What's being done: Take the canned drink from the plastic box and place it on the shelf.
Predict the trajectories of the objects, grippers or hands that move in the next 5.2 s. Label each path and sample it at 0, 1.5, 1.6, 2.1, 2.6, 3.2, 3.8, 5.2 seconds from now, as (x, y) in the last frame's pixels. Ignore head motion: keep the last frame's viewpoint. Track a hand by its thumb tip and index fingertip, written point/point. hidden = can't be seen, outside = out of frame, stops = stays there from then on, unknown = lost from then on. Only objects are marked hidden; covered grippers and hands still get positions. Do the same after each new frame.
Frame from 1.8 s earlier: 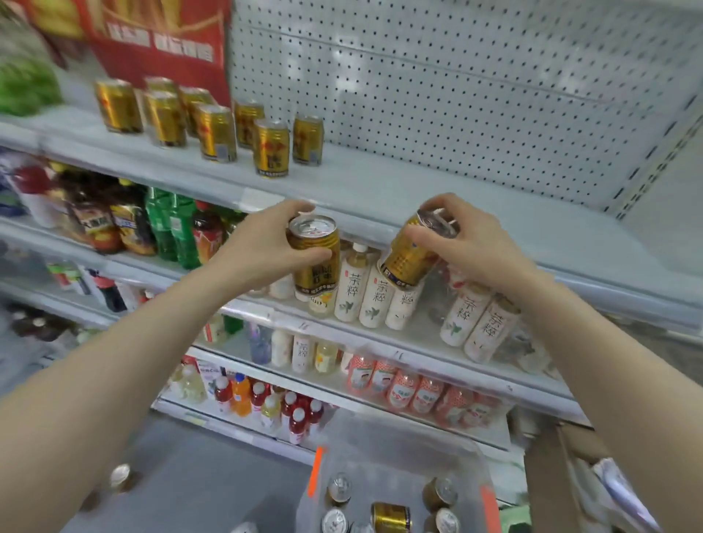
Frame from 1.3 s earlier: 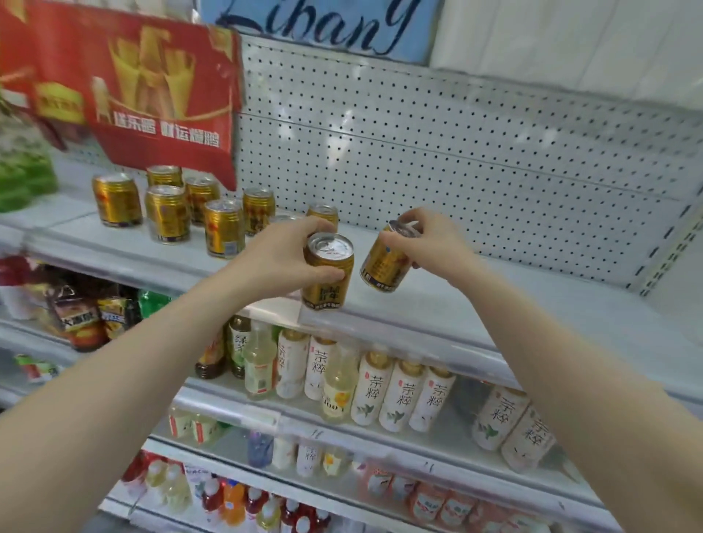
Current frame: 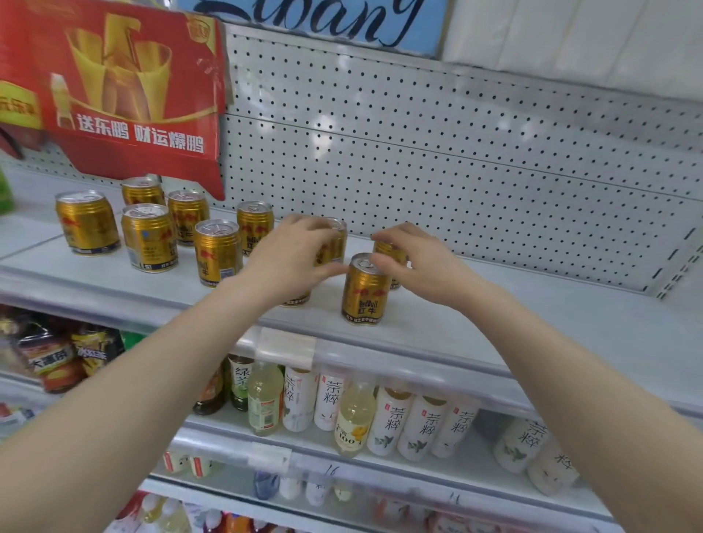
gold drink can: (390, 257) hidden hidden hidden hidden hidden (382, 242) (382, 242)
gold drink can: outside outside outside outside outside outside outside (442, 304)
gold drink can: outside outside outside outside outside outside outside (455, 274)
left hand: (350, 265)/(341, 227) outside outside outside outside outside outside/(487, 457) (471, 302)/(446, 259)
right hand: (372, 254)/(372, 236) outside outside outside outside outside outside/(605, 481) (438, 256)/(446, 241)

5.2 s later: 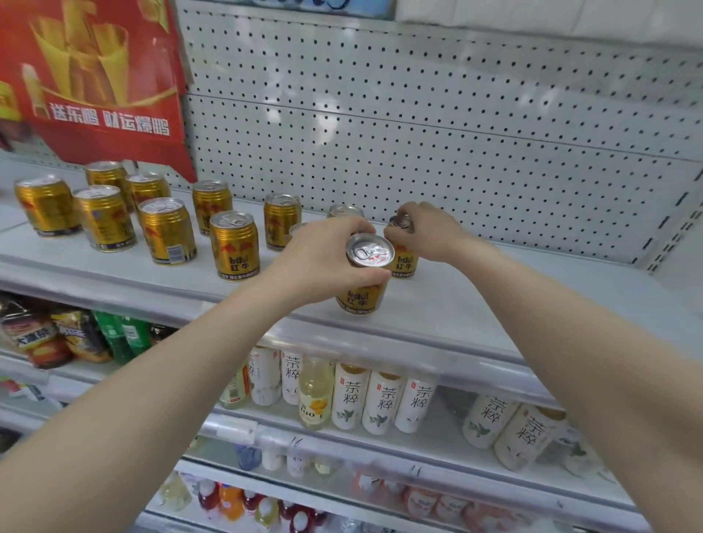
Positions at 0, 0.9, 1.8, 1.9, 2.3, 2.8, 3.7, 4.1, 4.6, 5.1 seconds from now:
gold drink can: (365, 274) (392, 288) hidden hidden hidden hidden hidden (393, 287) stops
gold drink can: hidden hidden hidden hidden outside outside outside outside (482, 351) (451, 292)
gold drink can: outside outside outside outside outside outside outside outside (619, 349) (507, 283)
left hand: (391, 271)/(374, 229) (422, 273)/(409, 226) outside outside outside outside outside outside/(474, 473) (526, 334)/(484, 273) (482, 285)/(469, 243)
right hand: (385, 229)/(399, 214) (472, 267)/(473, 235) outside outside outside outside outside outside/(604, 467) (584, 285)/(577, 264) (479, 259)/(492, 242)

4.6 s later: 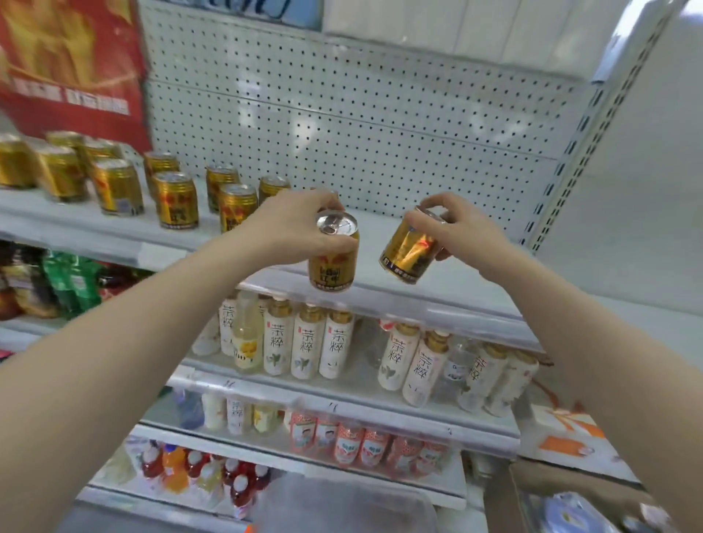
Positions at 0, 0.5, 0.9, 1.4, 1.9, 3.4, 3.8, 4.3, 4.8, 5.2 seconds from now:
gold drink can: (334, 252) (341, 238) (351, 244) (362, 244) (366, 245) hidden hidden hidden hidden (363, 245)
gold drink can: (414, 245) (388, 236) (379, 224) (380, 217) stops
gold drink can: outside outside outside outside outside outside outside outside outside (323, 466)
gold drink can: hidden hidden hidden hidden hidden outside outside outside outside (411, 471)
left hand: (359, 237)/(345, 205) (358, 224)/(357, 199) (368, 224)/(368, 206) (368, 227)/(365, 198) (310, 228)/(322, 192) outside outside outside outside/(321, 516) (334, 484)/(334, 437)
right hand: (408, 212)/(419, 207) (372, 216)/(388, 207) (366, 204)/(378, 197) (379, 197)/(382, 194) (356, 227)/(361, 209) outside outside outside outside/(389, 512) (403, 471)/(415, 432)

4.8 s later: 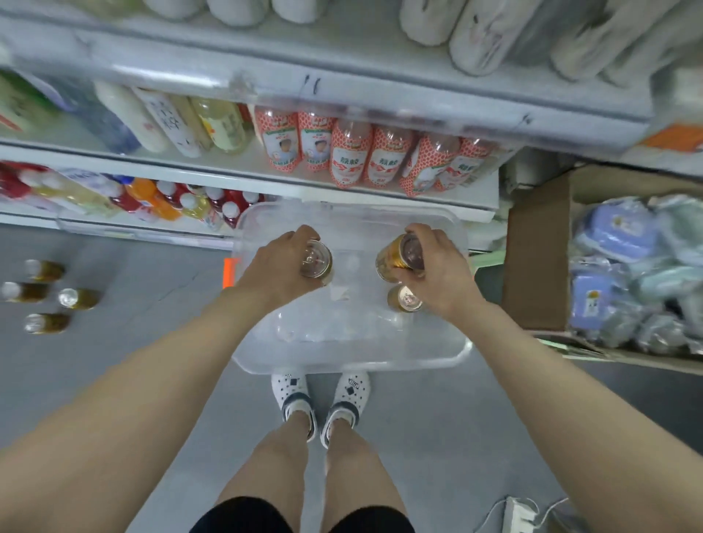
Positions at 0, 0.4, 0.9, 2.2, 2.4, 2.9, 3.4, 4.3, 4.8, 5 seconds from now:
gold drink can: (314, 262) (282, 180) hidden hidden hidden hidden hidden hidden hidden hidden
gold drink can: (400, 257) (468, 180) hidden hidden hidden hidden hidden hidden hidden hidden
left hand: (329, 280)/(317, 243) (309, 211)/(302, 117) unknown
right hand: (393, 276)/(407, 233) (469, 177)/(504, 94) unknown

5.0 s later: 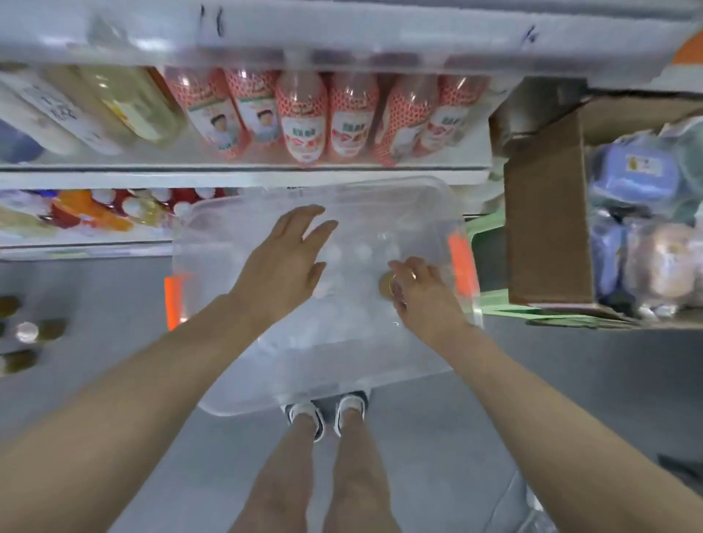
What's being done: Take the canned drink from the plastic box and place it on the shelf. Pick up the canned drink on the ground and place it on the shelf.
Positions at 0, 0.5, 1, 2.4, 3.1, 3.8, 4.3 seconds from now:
left hand: (315, 266)/(327, 223) (303, 249)/(309, 194) (304, 238)/(310, 182) unknown
right hand: (401, 306)/(393, 268) (405, 305)/(394, 269) (421, 279)/(441, 218) unknown

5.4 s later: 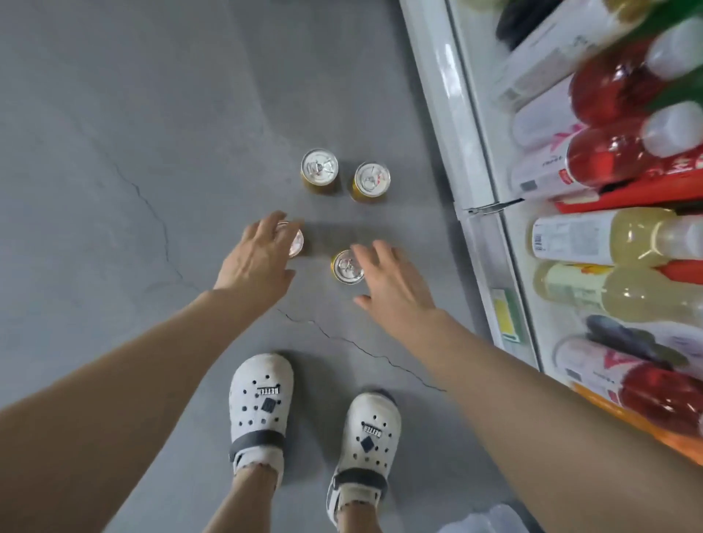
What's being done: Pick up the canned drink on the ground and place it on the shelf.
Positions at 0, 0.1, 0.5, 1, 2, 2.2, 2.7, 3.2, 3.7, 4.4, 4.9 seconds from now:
gold drink can: (290, 240) (290, 240) (290, 246) (322, 303) hidden hidden hidden hidden hidden hidden hidden
gold drink can: (347, 266) (347, 266) (348, 272) (571, 398) hidden hidden hidden hidden hidden hidden hidden
left hand: (289, 272)/(297, 220) (293, 265)/(300, 212) (288, 265)/(295, 229) (344, 359)/(319, 260) unknown
right hand: (356, 298)/(358, 247) (346, 293)/(347, 239) (347, 291)/(354, 254) (561, 401)/(600, 329) unknown

